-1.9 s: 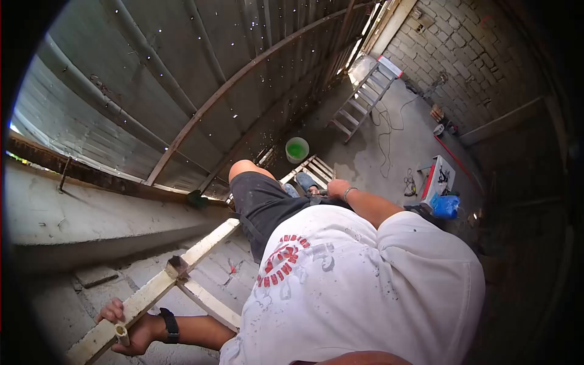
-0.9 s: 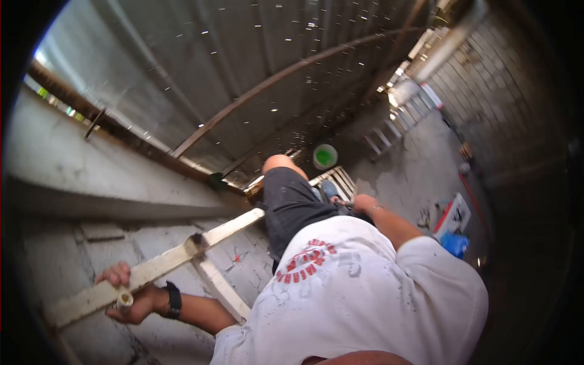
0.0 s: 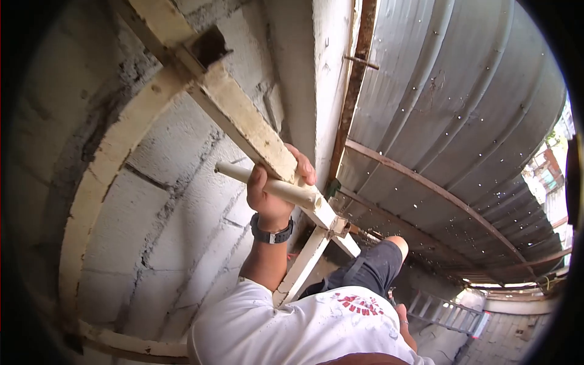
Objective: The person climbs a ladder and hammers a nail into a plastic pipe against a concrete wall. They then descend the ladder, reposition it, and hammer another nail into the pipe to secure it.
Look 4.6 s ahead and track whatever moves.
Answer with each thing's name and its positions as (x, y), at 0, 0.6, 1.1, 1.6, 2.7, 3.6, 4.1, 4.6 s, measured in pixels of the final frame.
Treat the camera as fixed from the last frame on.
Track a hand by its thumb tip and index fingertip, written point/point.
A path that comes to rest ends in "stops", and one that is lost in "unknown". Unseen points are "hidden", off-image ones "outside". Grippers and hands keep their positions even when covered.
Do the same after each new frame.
white plastic pipe with a nail through it: (265, 184) (279, 187) (286, 197) (271, 187) (308, 156) (301, 144) stops
claw hammer with black and orange handle: (386, 306) (389, 300) (387, 299) (388, 302) (385, 189) (363, 137) (366, 131) (344, 140)
left hand: (247, 170)/(294, 156) (249, 169)/(297, 153) (243, 166)/(299, 152) (274, 146)/(288, 148) (310, 158)/(310, 160) (304, 145)/(308, 152) stops
right hand: (386, 308)/(390, 312) (387, 304)/(391, 305) (383, 303)/(387, 305) (386, 308)/(386, 311) (378, 200)/(382, 204) (337, 141)/(341, 148) (337, 132)/(339, 139) (325, 144)/(327, 143)

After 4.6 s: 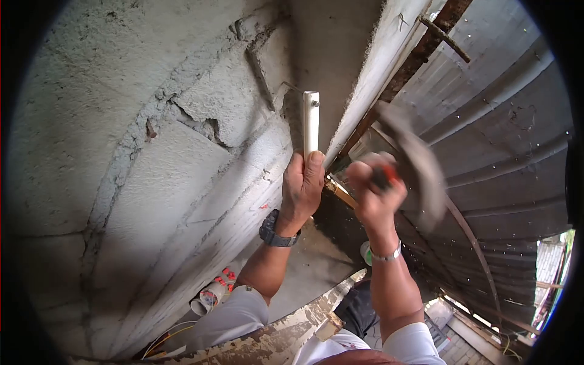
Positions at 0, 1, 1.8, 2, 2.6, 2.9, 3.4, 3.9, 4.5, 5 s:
claw hammer with black and orange handle: (389, 174) (359, 158) (387, 182) (400, 179) (379, 152) (358, 145) (419, 213) (421, 200) (452, 219) (454, 224)
left hand: (315, 152)/(322, 161) (309, 151)/(320, 165) (306, 157)/(312, 168) (307, 155)/(311, 164) (315, 154)/(313, 164) (316, 149)/(319, 162) (313, 157)/(311, 169) (317, 157)/(312, 169) (315, 157)/(314, 167) (314, 156)/(315, 165)
right hand: (352, 170)/(355, 166) (352, 173)/(361, 166) (360, 207)/(370, 190) (369, 200)/(378, 188) (348, 171)/(352, 172) (341, 163)/(347, 169) (375, 211)/(376, 205) (374, 185)/(369, 201) (385, 188)/(376, 201) (403, 208)/(392, 194)

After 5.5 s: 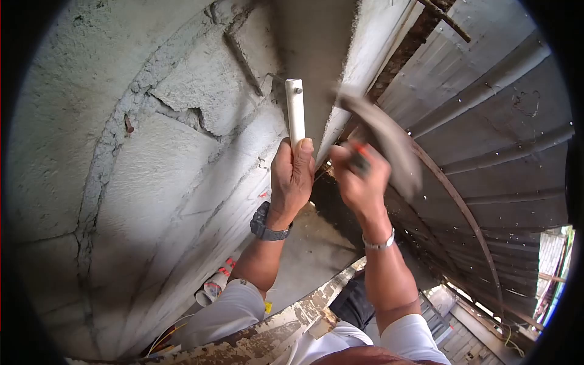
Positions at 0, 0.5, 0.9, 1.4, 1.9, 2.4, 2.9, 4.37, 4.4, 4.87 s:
white plastic pipe with a nail through it: (297, 132) (294, 131) (293, 131) (296, 130) (296, 129) (294, 129) (295, 128) (314, 170) (315, 171) (265, 211)
claw hammer with black and orange handle: (360, 149) (335, 142) (327, 141) (355, 152) (464, 197) (468, 225) (329, 130) (402, 276) (398, 275) (409, 273)
left hand: (306, 143)/(310, 153) (303, 134)/(308, 149) (304, 135)/(310, 150) (303, 140)/(310, 156) (300, 137)/(311, 152) (300, 136)/(311, 150) (300, 135)/(311, 151) (321, 176)/(311, 183) (323, 179)/(313, 187) (256, 178)/(290, 207)
right hand: (329, 150)/(342, 156) (328, 162)/(333, 147) (329, 157)/(333, 151) (337, 176)/(343, 173) (388, 176)/(386, 191) (409, 184)/(388, 187) (325, 141)/(328, 137) (389, 284)/(399, 272) (389, 283)/(401, 269) (397, 289)/(398, 292)

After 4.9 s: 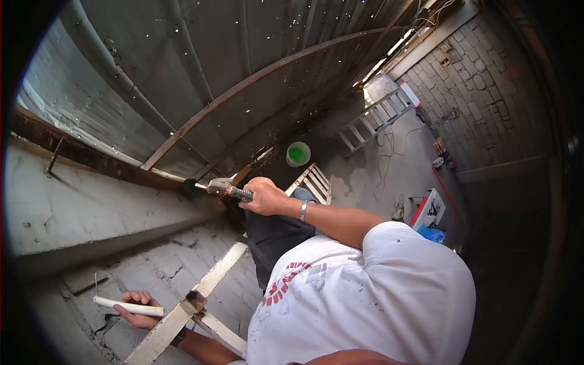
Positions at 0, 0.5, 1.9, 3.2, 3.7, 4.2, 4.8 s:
white plastic pipe with a nail through it: (130, 308) (112, 361) outside stops
claw hammer with black and orange handle: (229, 191) (230, 191) (335, 222) stops
left hand: (115, 307)/(128, 296) (127, 345)/(128, 338) (132, 360)/(133, 343) stops
right hand: (242, 204)/(251, 199) (247, 208)/(253, 202) (340, 229)/(345, 223) stops

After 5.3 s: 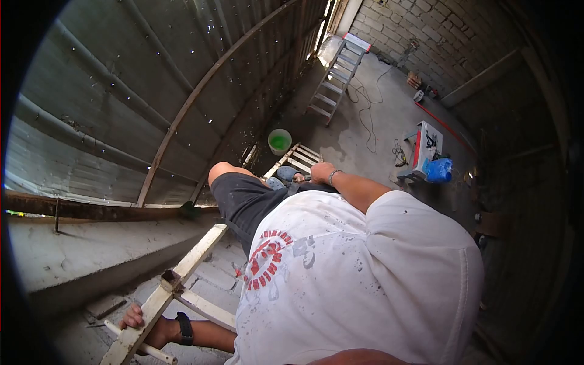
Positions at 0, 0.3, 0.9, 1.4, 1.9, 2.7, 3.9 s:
white plastic pipe with a nail through it: (143, 346) (143, 346) (143, 346) (143, 345) (143, 345) (135, 344) (141, 325)
claw hammer with black and orange handle: (304, 178) (303, 178) (304, 178) (304, 179) (303, 179) (173, 167) (186, 320)
left hand: (134, 345)/(124, 323) (131, 343)/(126, 324) (130, 340)/(126, 324) (131, 341)/(127, 325) (132, 343)/(124, 323) (129, 349)/(120, 323) (137, 325)/(138, 309)
right hand: (310, 183)/(315, 176) (310, 183)/(315, 176) (310, 183)/(315, 176) (309, 183)/(315, 176) (310, 183)/(315, 176) (176, 189)/(183, 188) (192, 312)/(175, 310)

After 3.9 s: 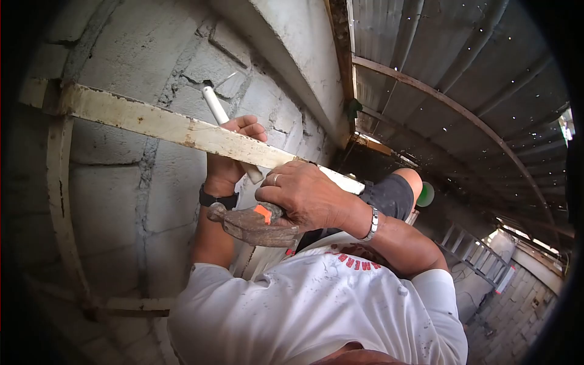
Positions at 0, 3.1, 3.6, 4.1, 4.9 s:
white plastic pipe with a nail through it: (228, 126) hidden hidden hidden (229, 178)

